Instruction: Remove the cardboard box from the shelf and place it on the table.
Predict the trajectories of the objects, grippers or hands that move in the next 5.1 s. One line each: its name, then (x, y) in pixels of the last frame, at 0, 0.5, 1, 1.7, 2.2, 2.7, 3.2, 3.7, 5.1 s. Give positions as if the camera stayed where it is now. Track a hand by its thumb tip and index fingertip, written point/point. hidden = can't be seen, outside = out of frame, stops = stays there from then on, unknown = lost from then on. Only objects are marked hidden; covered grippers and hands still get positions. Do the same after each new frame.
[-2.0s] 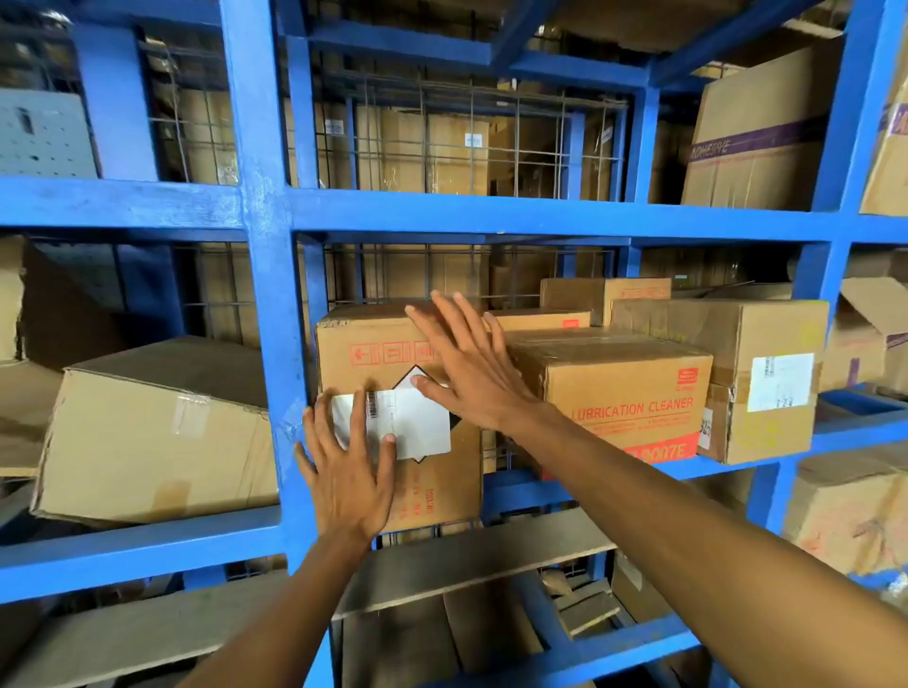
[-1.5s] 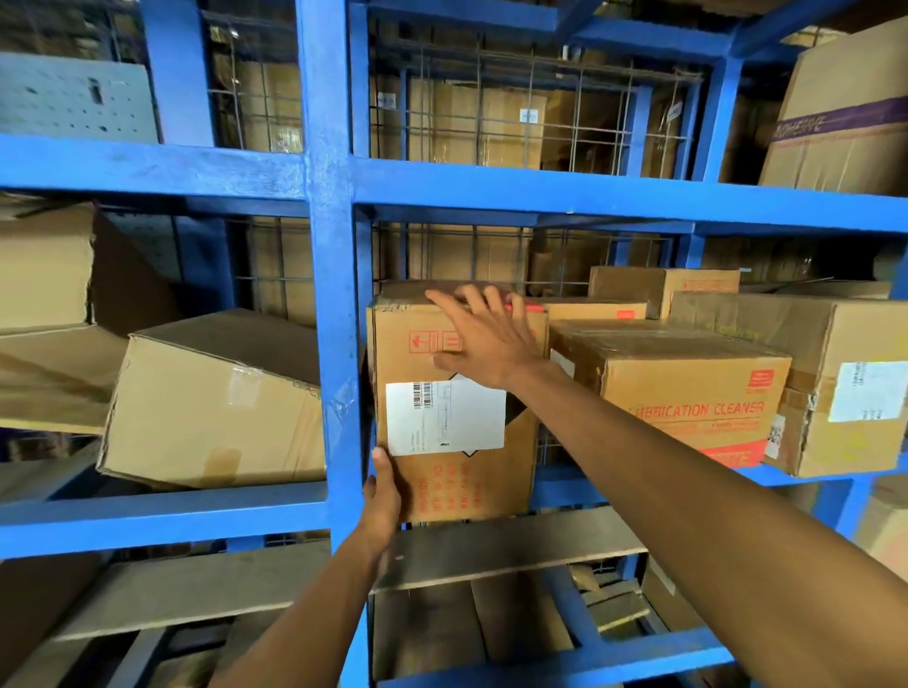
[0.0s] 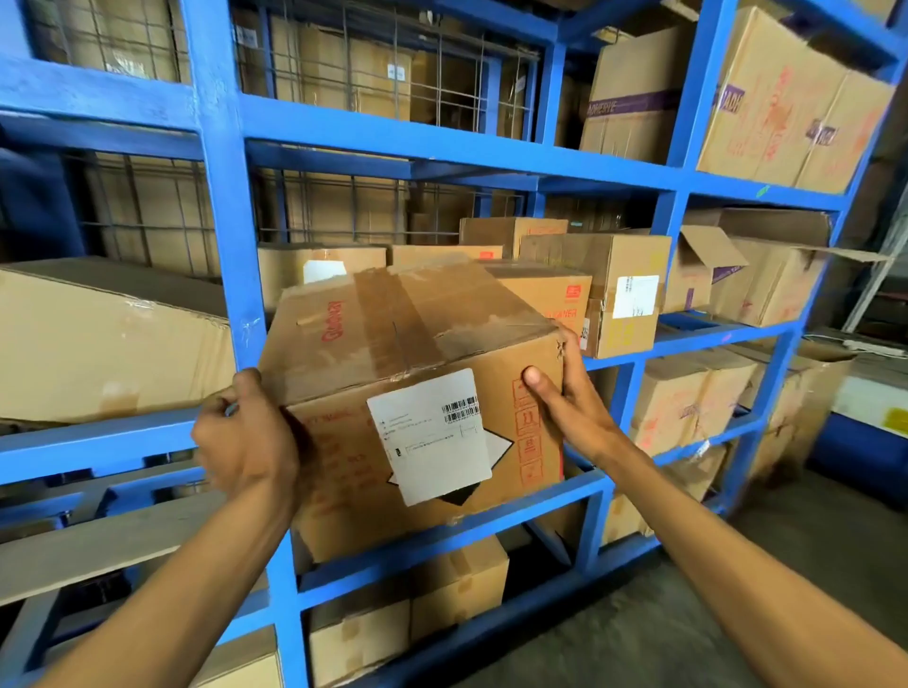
cardboard box with brown tape and hazard diamond: (418, 404) (530, 480) (727, 496) outside outside hidden hidden hidden hidden
left hand: (236, 377)/(248, 395) (403, 372)/(410, 391) (604, 371)/(603, 392) (858, 481)/(846, 495) outside unknown
right hand: (523, 370)/(539, 319) (666, 376)/(629, 391) (901, 457)/(852, 457) outside unknown

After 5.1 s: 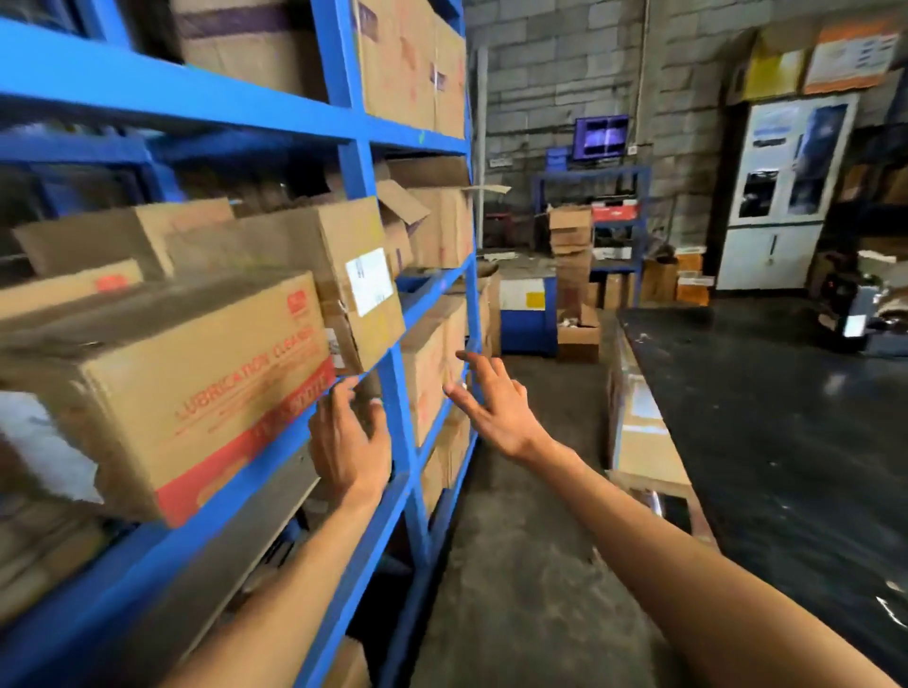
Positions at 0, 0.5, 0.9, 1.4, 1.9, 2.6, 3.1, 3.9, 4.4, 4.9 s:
lubrication cleaner box with clear tape: (170, 390) (170, 390) (179, 387) (164, 387) (135, 405) (242, 447) (516, 454) outside outside outside
left hand: (372, 404)/(356, 386) (183, 437)/(148, 418) outside outside outside outside (338, 393)/(336, 404) (829, 396)/(818, 415) outside outside
right hand: (447, 383)/(456, 354) (295, 386)/(299, 352) (126, 421)/(155, 343) (83, 422)/(136, 333) (133, 421)/(173, 332) (378, 340)/(355, 327) (681, 365)/(628, 349) outside outside outside

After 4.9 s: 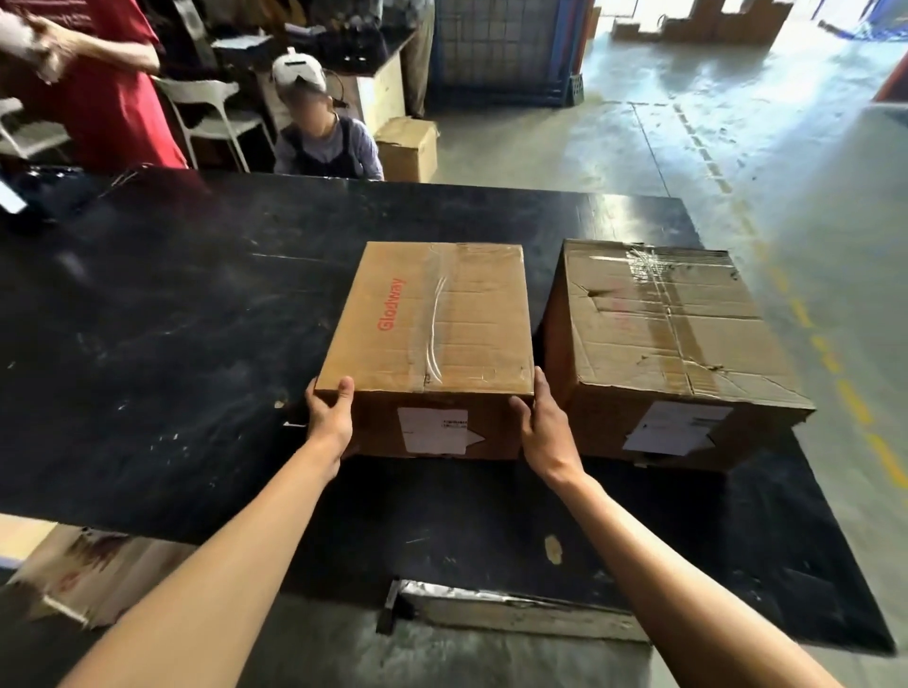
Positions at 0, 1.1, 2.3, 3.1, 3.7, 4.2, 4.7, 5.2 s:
lubrication cleaner box with clear tape: (433, 350) (451, 336) stops
left hand: (346, 372)/(314, 376) (22, 486)/(29, 500) unknown
right hand: (515, 399)/(534, 363) (123, 418)/(136, 339) unknown

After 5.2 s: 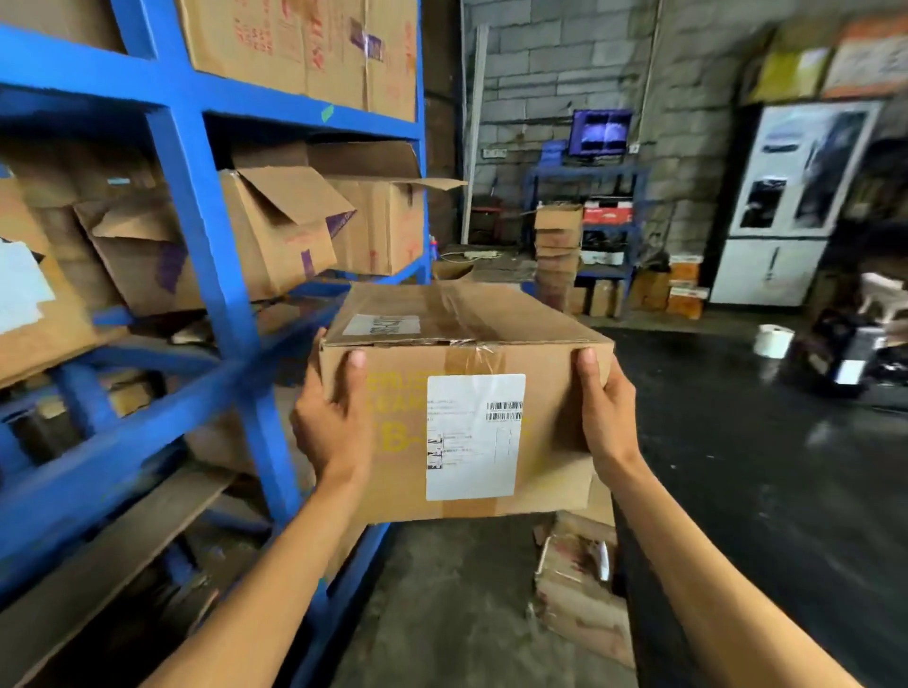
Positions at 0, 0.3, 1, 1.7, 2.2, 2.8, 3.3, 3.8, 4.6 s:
cardboard box with yellow print and two labels: (465, 404) (636, 429) (855, 509) outside (902, 587) outside hidden hidden hidden
left hand: (352, 353)/(329, 331) (531, 363)/(515, 365) (800, 452)/(806, 450) (828, 565)/(831, 556) (814, 569)/(811, 568) (618, 408)/(613, 394) (377, 371)/(369, 353) (31, 383)/(15, 367) outside
right hand: (581, 351)/(568, 341) (765, 412)/(748, 403) outside outside outside (692, 415)/(697, 405) (423, 336)/(426, 315) (97, 350)/(105, 309) outside

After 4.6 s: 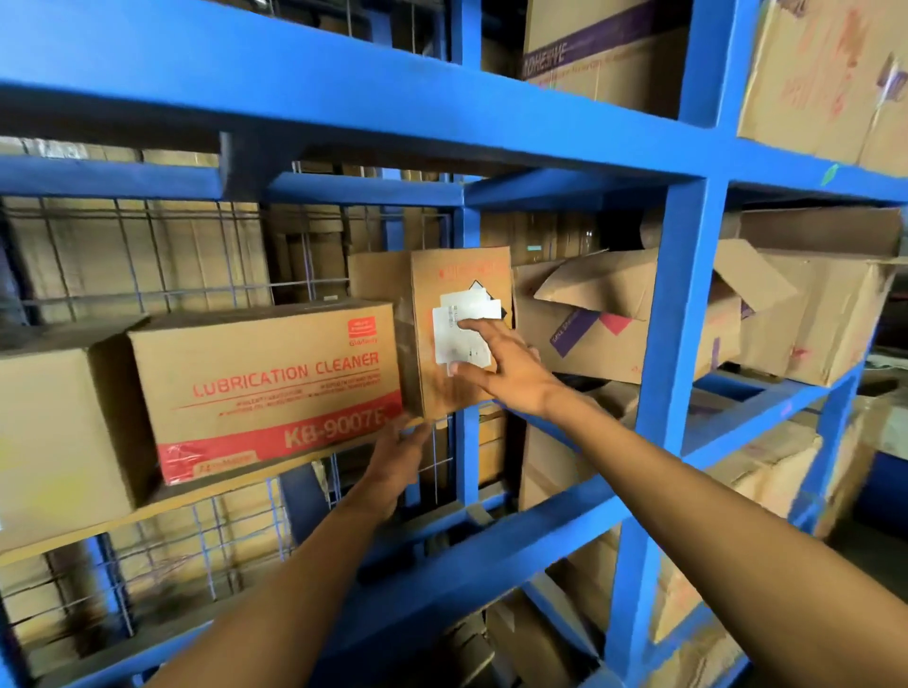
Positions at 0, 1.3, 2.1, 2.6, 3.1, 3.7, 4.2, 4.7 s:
cardboard box with overlapping white labels: (437, 326) (450, 338) (507, 355) (534, 413) (565, 462) (566, 465) (597, 503) outside
left hand: (429, 418)/(421, 413) (445, 382)/(451, 392) (442, 391)/(429, 391) (424, 396)/(396, 374) (437, 427)/(412, 389) (458, 423)/(436, 398) (460, 455)/(446, 417) (763, 657)/(731, 574)
right hand: (452, 361)/(459, 321) (459, 273)/(456, 237) (544, 263)/(565, 231) (627, 305)/(649, 297) (718, 434)/(716, 410) (768, 442)/(733, 436) (894, 509)/(800, 476) unknown

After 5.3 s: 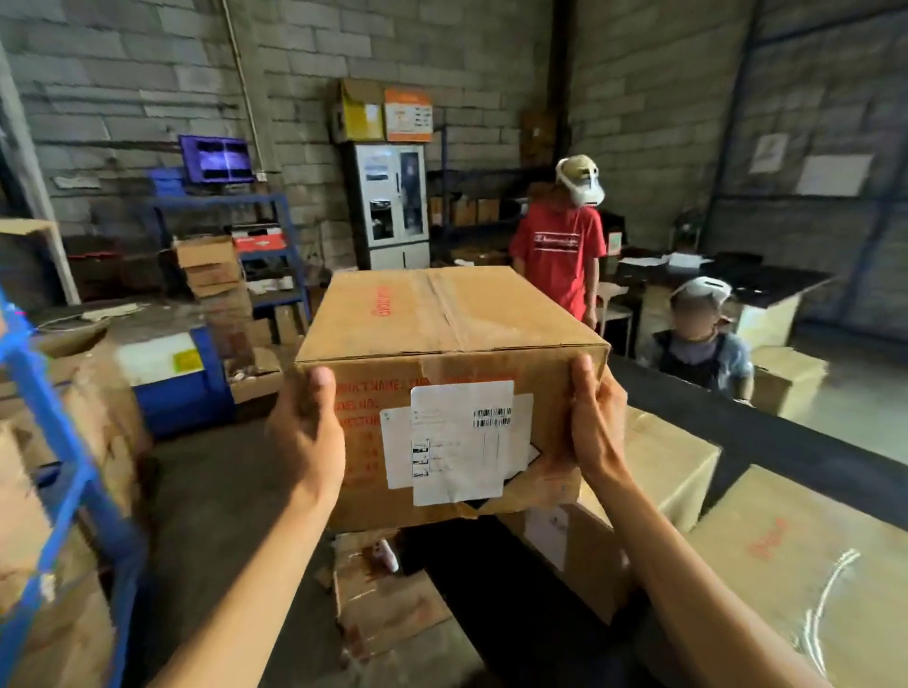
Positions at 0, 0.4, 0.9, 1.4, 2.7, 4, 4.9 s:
cardboard box with overlapping white labels: (451, 401) (571, 359) (600, 372) (571, 373) (550, 408) hidden hidden
left hand: (321, 371)/(326, 365) (474, 331)/(477, 322) (524, 341)/(533, 342) (507, 348)/(522, 360) (220, 425)/(218, 415) unknown
right hand: (584, 353)/(560, 353) (687, 349)/(678, 345) (691, 400)/(729, 399) (633, 413)/(685, 413) (309, 407)/(310, 389) unknown

